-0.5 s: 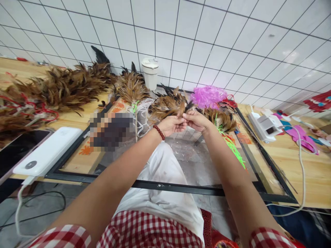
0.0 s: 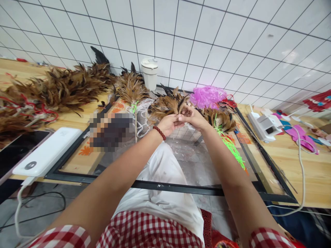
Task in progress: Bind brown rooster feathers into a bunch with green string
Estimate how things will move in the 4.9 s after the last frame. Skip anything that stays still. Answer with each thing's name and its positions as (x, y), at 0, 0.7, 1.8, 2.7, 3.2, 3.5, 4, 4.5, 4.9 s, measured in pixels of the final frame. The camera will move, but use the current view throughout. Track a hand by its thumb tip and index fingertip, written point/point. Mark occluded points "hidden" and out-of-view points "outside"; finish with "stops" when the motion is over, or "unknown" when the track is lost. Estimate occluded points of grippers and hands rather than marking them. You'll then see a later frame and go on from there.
small bunch of brown rooster feathers: (181, 112) (179, 109) (168, 106) (176, 109) (175, 108) (175, 109) (176, 109) (177, 108) (183, 111)
left hand: (182, 116)/(183, 116) (180, 114)/(181, 114) (169, 105)/(170, 109) (180, 113)/(178, 116) (177, 112)/(177, 114) (177, 110)/(176, 113) (178, 111)/(178, 113) (180, 112)/(178, 114) (185, 119)/(187, 122)
right hand: (179, 119)/(180, 112) (178, 119)/(179, 101) (186, 111)/(189, 113) (177, 108)/(181, 113) (174, 111)/(178, 115) (174, 113)/(177, 116) (175, 116)/(180, 118) (177, 113)/(180, 114) (182, 115)/(184, 119)

